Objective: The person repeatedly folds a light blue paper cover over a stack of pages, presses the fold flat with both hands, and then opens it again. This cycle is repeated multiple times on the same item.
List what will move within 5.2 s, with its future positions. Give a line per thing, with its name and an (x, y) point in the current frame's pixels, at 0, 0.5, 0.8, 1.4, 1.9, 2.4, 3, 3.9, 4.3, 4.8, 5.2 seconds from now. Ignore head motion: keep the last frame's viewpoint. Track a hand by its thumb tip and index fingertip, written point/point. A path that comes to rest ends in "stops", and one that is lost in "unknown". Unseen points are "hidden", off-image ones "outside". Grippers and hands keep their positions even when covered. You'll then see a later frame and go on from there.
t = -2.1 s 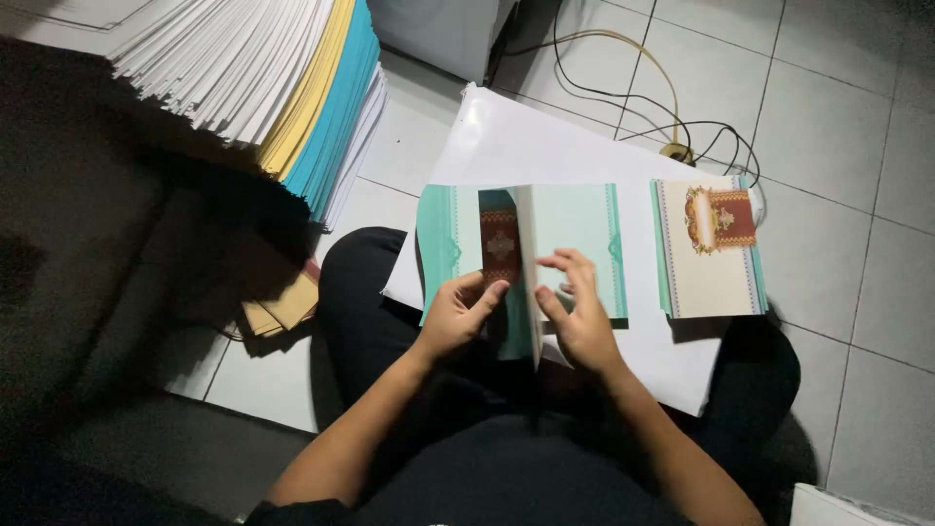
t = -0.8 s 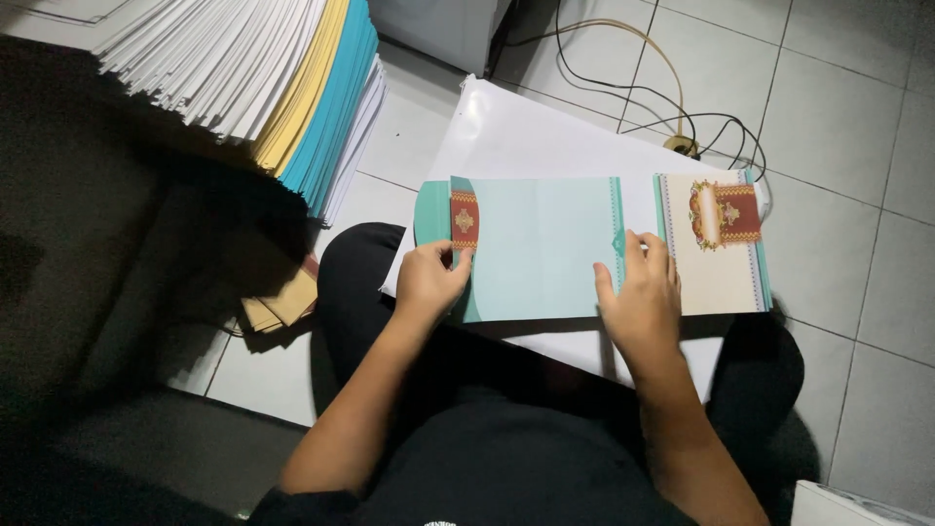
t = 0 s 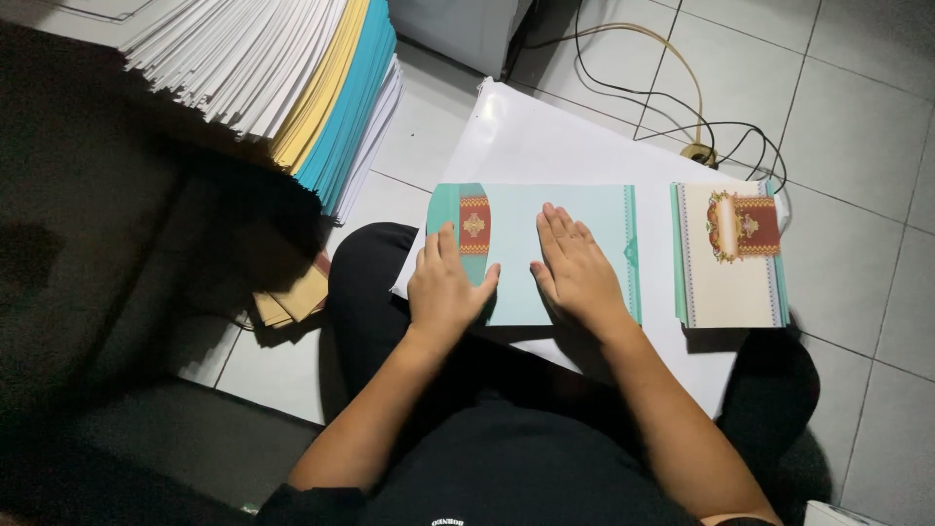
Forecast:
left hand: (493, 268)/(450, 226) (449, 256)/(456, 229) (467, 227)/(466, 210) (482, 225)/(471, 188) (488, 227)/(472, 188) (497, 228)/(469, 186) (503, 232)/(470, 188) (516, 287)/(494, 240) (507, 233)/(478, 193) stops
right hand: (530, 264)/(538, 218) (530, 265)/(540, 217) (529, 265)/(539, 219) (520, 334)/(526, 262) (520, 231)/(544, 190) (575, 251)/(620, 216) (556, 209)/(595, 175) (518, 239)/(533, 194) (559, 239)/(588, 201) (514, 233)/(533, 187) (519, 292)/(537, 244)

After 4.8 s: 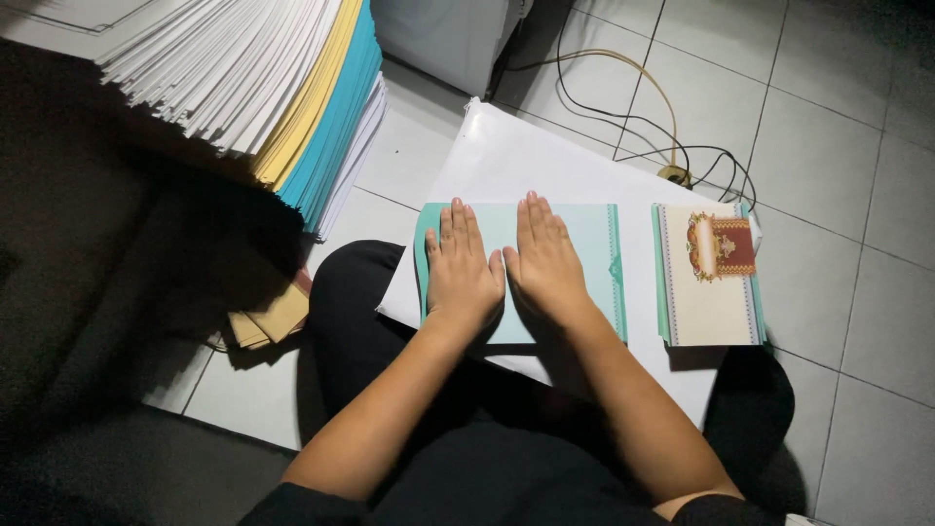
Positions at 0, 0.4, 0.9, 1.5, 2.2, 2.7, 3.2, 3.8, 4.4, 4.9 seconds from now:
light blue and cream folded card: (709, 275) (709, 275) (709, 275) (720, 274) (627, 275) (531, 292) (539, 276) (536, 274) stops
left hand: (498, 254)/(468, 212) (499, 253)/(469, 211) (493, 252)/(469, 210) (492, 257)/(510, 245) (553, 286)/(562, 257) (514, 294)/(519, 301) (461, 273)/(461, 279) (459, 271)/(458, 279) (449, 283)/(432, 260) (473, 262)/(474, 230)
right hand: (503, 251)/(522, 206) (509, 310)/(526, 262) (513, 275)/(529, 230) (664, 289)/(696, 277) (699, 301)/(682, 306) (556, 325)/(541, 289) (612, 307)/(650, 262) (521, 283)/(532, 238) (522, 284)/(534, 236) (526, 285)/(539, 264)

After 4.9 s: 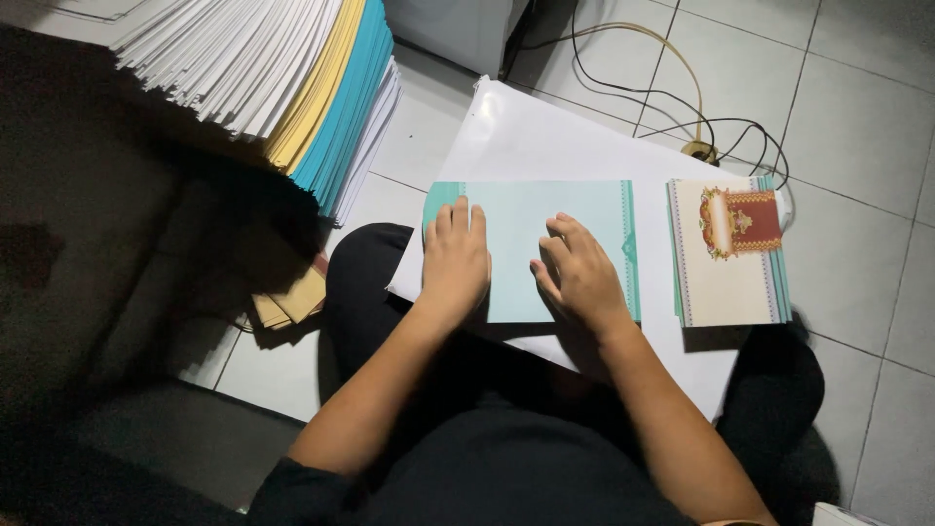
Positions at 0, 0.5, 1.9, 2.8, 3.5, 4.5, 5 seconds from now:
left hand: (477, 242)/(476, 210) (488, 221)/(476, 193) (514, 262)/(490, 217) (518, 246)/(481, 199) (515, 244)/(477, 196) (514, 228)/(468, 183) (507, 230)/(474, 188)
right hand: (531, 264)/(544, 243) (514, 331)/(535, 247) (528, 233)/(542, 190) (533, 234)/(551, 191) (587, 226)/(630, 194) (527, 263)/(540, 218) (556, 297)/(560, 253)

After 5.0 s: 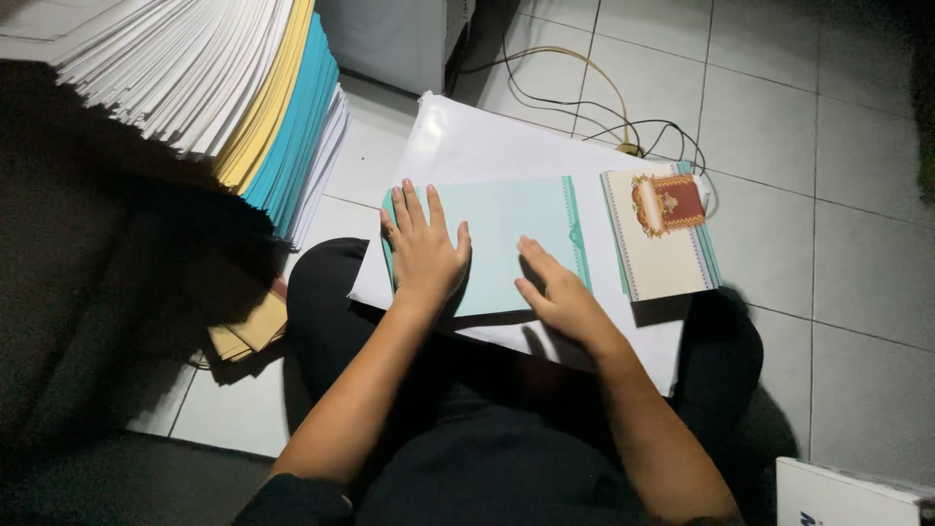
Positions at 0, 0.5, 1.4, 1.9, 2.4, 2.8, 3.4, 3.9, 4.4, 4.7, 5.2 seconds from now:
light blue and cream folded card: (660, 231) (659, 231) (565, 240) (500, 255) (499, 245) (498, 247) (498, 246) (498, 246) (493, 247) stops
left hand: (463, 226)/(428, 190) (456, 230)/(452, 213) (498, 263)/(519, 257) (479, 262)/(488, 265) (426, 253)/(423, 265) (427, 253)/(422, 266) (425, 253)/(421, 266) (426, 255)/(404, 232) (401, 260)/(373, 204) (439, 242)/(423, 212) (474, 248)/(444, 204)
right hand: (515, 283)/(515, 244) (608, 239)/(638, 233) (611, 246)/(612, 240) (488, 299)/(496, 245) (576, 268)/(591, 282) (578, 264)/(604, 253) (491, 253)/(500, 220) (481, 259)/(491, 214) (482, 260)/(491, 213) (480, 260)/(491, 213) (483, 229)/(485, 189)

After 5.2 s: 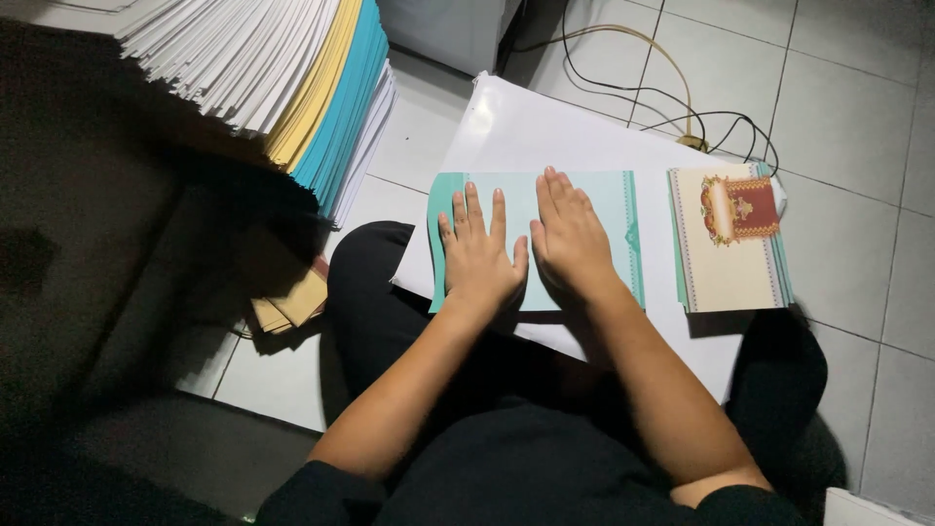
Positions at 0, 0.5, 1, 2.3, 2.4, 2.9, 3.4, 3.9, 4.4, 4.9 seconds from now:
left hand: (524, 242)/(495, 194) (525, 239)/(481, 191) (517, 242)/(479, 189) (516, 230)/(471, 184) (516, 230)/(470, 184) (517, 228)/(471, 182) (518, 223)/(472, 179) (532, 231)/(505, 182) (541, 253)/(521, 204) (548, 266)/(533, 214)
right hand: (534, 223)/(540, 181) (572, 266)/(607, 229) (557, 200)/(592, 164) (526, 240)/(536, 192) (530, 213)/(550, 168) (532, 286)/(557, 237) (547, 241)/(575, 198) (539, 204)/(572, 163) (553, 276)/(559, 228) (672, 250)/(709, 245)

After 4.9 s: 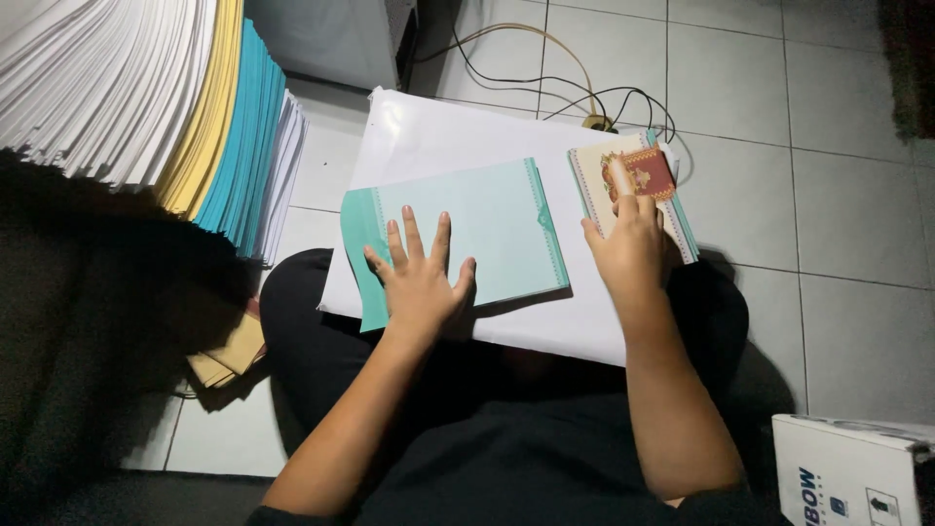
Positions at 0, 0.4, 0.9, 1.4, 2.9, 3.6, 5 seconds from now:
light blue and cream folded card: (631, 202) (631, 204) (491, 230) (464, 247) (461, 242) stops
left hand: (470, 263)/(445, 216) (456, 255)/(431, 226) (433, 252)/(456, 251) (437, 258)/(450, 262) (388, 258)/(391, 266) (411, 264)/(365, 235) (441, 236)/(386, 202)
right hand: (578, 226)/(609, 215) (631, 210)/(634, 225) (538, 218)/(529, 227) (495, 237)/(461, 237) (519, 240)/(545, 202) (447, 257)/(449, 208) (456, 254)/(456, 208)

